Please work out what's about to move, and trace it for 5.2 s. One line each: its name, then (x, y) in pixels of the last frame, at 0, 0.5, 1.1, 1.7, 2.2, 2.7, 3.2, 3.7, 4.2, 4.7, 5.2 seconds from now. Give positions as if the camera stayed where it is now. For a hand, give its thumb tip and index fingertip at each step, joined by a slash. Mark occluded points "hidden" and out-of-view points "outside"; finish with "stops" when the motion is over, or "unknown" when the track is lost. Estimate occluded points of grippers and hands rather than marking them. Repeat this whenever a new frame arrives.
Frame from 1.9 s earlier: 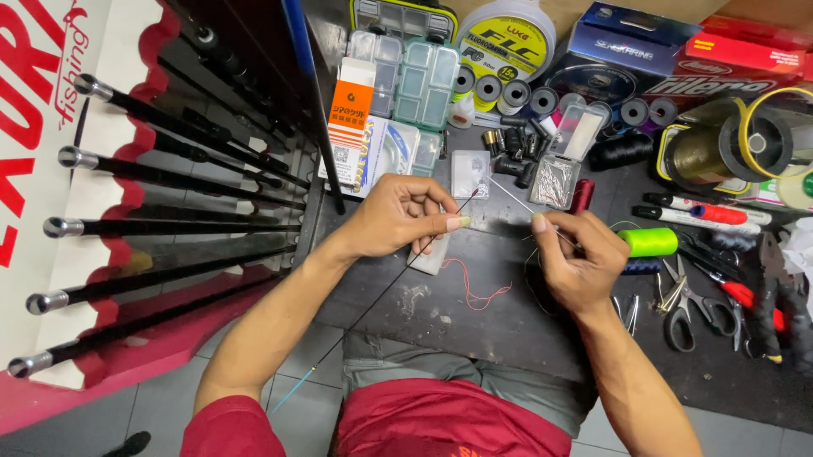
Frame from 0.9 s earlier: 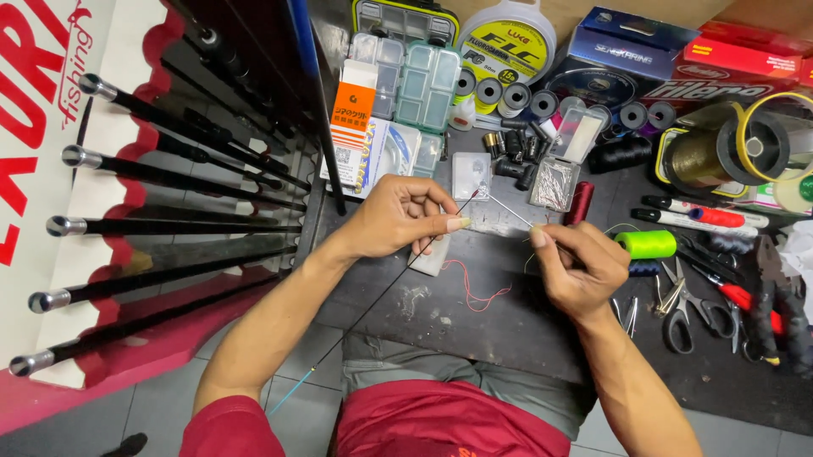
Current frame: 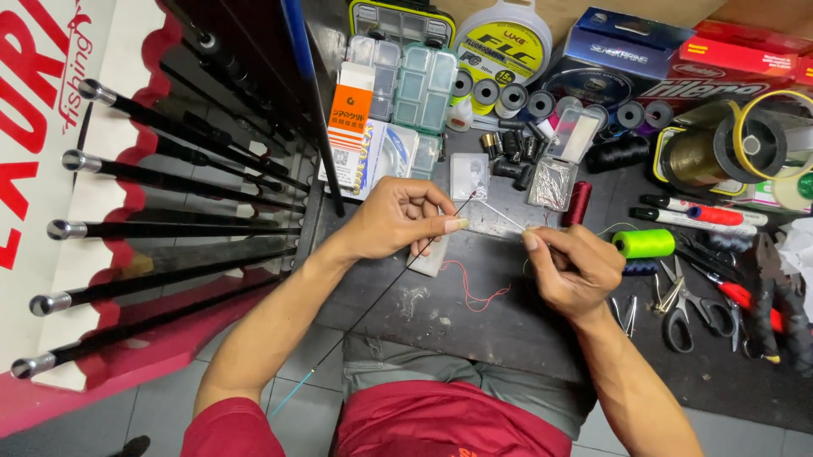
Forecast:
light blue telescopic fishing rod: (318, 366) (317, 374) (340, 416) (400, 416) outside outside (392, 399) (408, 389) (430, 380) (367, 396) (441, 370)
long metal needle with thread: (502, 216) (518, 184) (548, 198) (537, 221) (533, 227) stops
left hand: (455, 227)/(455, 215) (453, 228)/(458, 219) (484, 260)/(483, 247) (499, 331)/(496, 292) (516, 376)/(514, 323) (297, 395)/(299, 370) outside/(248, 423) (238, 456)/outside outside (282, 448)/(287, 442) (360, 425)/(370, 400)
right hand: (526, 232)/(531, 233) (551, 209)/(553, 210) (549, 233)/(556, 245) (544, 286)/(552, 298) (537, 367)/(521, 359) (605, 308)/(586, 301) outside outside outside (696, 180)/(684, 195) (651, 234)/(632, 238)

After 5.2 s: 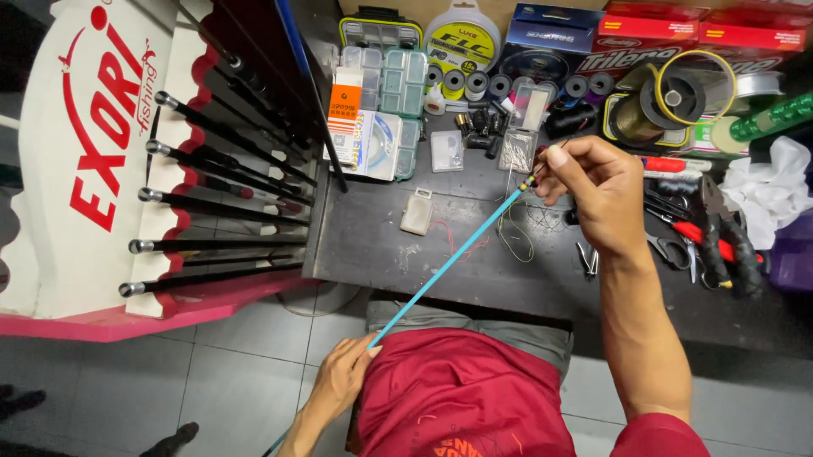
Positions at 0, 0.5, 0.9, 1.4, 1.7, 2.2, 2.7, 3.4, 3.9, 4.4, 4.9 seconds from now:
light blue telescopic fishing rod: (426, 288) (457, 276) (464, 268) (468, 268) (468, 270) (510, 255) (509, 268) (473, 279) (471, 289) (467, 281) (473, 271)
left hand: (372, 352)/(380, 336) (400, 335)/(411, 319) (405, 332)/(416, 325) (407, 334)/(417, 332) (408, 335)/(417, 333) (452, 313)/(459, 315) (405, 365)/(411, 370) (445, 319)/(462, 320) (442, 326)/(456, 331) (442, 316)/(456, 320) (455, 294)/(471, 300)
right hand: (551, 152)/(544, 160) (603, 136)/(585, 150) (602, 140)/(581, 140) (605, 136)/(591, 134) (631, 130)/(608, 129) (554, 201)/(530, 223) (639, 162)/(608, 183) (501, 242)/(493, 233) (587, 164)/(570, 162) (571, 167)/(569, 159) (577, 160)/(560, 158)

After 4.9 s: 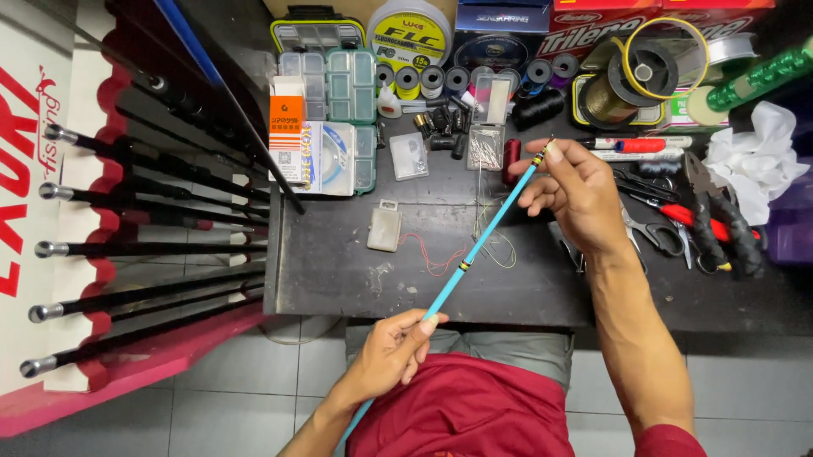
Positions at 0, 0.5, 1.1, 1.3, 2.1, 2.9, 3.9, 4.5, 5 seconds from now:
light blue telescopic fishing rod: (447, 291) (443, 293) (418, 281) (419, 269) (421, 262) (419, 261) (417, 234) (411, 245) (412, 248)
red utility knife: (703, 222) (703, 222) (703, 222) (703, 222) (711, 206) (613, 166) (555, 64) (513, 91) (509, 95)
dark gray thread spool: (659, 168) (659, 168) (659, 168) (659, 168) (696, 171) (677, 172) stops
left hand: (431, 320)/(451, 322) (451, 291)/(466, 293) (449, 232)/(470, 237) (450, 217)/(470, 224) (447, 214)/(467, 221) (454, 201)/(467, 181) (474, 128)/(491, 115) (468, 160)/(483, 142) (472, 168)/(485, 146)
right hand: (548, 152)/(529, 152) (502, 204)/(498, 196) (659, 203)/(657, 199) (690, 227)/(692, 206) (694, 219)/(707, 198) (602, 191)/(603, 139) (559, 108)/(546, 96) (521, 145)/(514, 128) (511, 150)/(509, 132)

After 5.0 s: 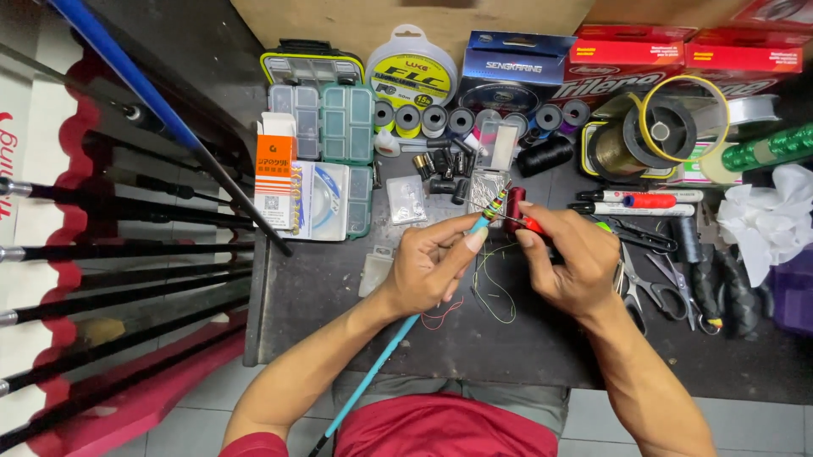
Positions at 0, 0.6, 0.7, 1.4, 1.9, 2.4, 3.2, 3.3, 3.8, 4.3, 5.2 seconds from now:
light blue telescopic fishing rod: (406, 328) (408, 327) (408, 327) (408, 327) (408, 327) (405, 331) (406, 332) (406, 333) (406, 332) (426, 338) (419, 338)
red utility knife: (531, 225) (538, 224) (537, 224) (537, 225) (538, 228) (536, 236) (536, 239) (538, 240) (550, 238) (588, 243) (561, 238)
left hand: (476, 242)/(491, 218) (478, 244)/(493, 220) (478, 242)/(493, 218) (476, 243)/(491, 219) (477, 243)/(491, 219) (476, 243)/(496, 219) (481, 246)/(499, 226) (478, 247)/(499, 226) (476, 245)/(489, 219) (497, 270)/(508, 241) (484, 248)/(491, 243)
right hand: (519, 229)/(518, 208) (519, 230)/(516, 209) (519, 228)/(515, 209) (521, 228)/(516, 210) (518, 228)/(514, 209) (524, 232)/(520, 216) (519, 234)/(516, 217) (519, 235)/(516, 218) (522, 230)/(519, 212) (535, 235)/(519, 221) (543, 227)/(525, 199)

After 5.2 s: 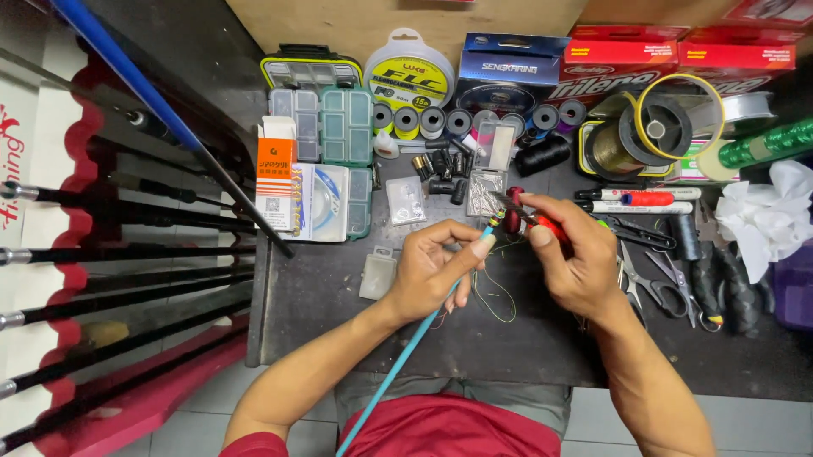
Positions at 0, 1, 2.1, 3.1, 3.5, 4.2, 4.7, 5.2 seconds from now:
red utility knife: (544, 222) (527, 225) (526, 229) (560, 225) (556, 231) (572, 237) (568, 232) (539, 220)
left hand: (482, 245)/(489, 240) (477, 243)/(486, 238) (479, 247)/(485, 236) (487, 251)/(492, 242) (493, 255)/(494, 243) (493, 253)/(500, 238) (497, 254)/(508, 256) (478, 241)/(485, 233)
right hand: (539, 223)/(521, 196) (516, 228)/(510, 210) (516, 227)/(515, 214) (529, 218)/(521, 207) (514, 221)/(516, 232) (523, 228)/(516, 210) (524, 226)/(515, 221) (525, 220)/(517, 200)

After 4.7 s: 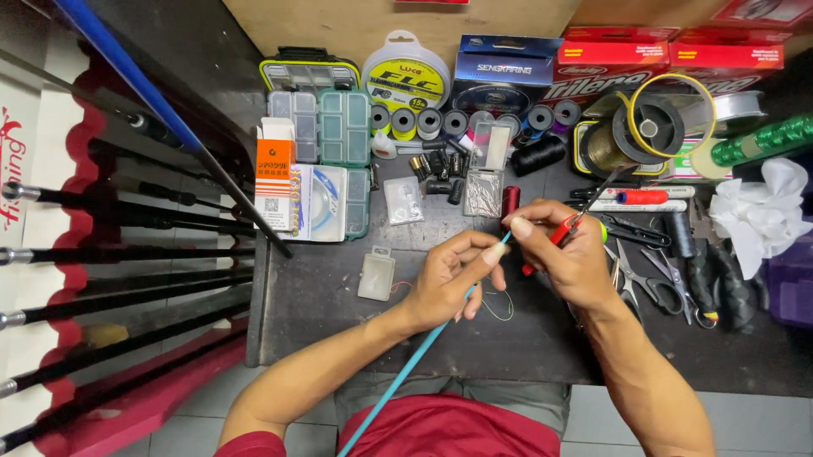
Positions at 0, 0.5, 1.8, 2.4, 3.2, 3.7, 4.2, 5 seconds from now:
light blue telescopic fishing rod: (429, 340) (415, 335) (417, 334) (418, 335) (418, 335) (420, 334) (424, 339) (413, 336)
red utility knife: (563, 230) (535, 218) (525, 217) (527, 226) (527, 224) (552, 219) (559, 230) (539, 207)
left hand: (494, 252)/(504, 254) (475, 239)/(481, 231) (480, 243)/(486, 233) (482, 255)/(487, 240) (481, 250)/(486, 237) (487, 248)/(490, 235) (496, 257)/(496, 241) (476, 237)/(482, 225)
right hand: (519, 224)/(511, 219) (521, 218)/(513, 198) (513, 220)/(508, 202) (520, 224)/(519, 209) (516, 222)/(514, 206) (525, 218)/(517, 196) (513, 218)/(518, 230) (528, 207)/(522, 190)

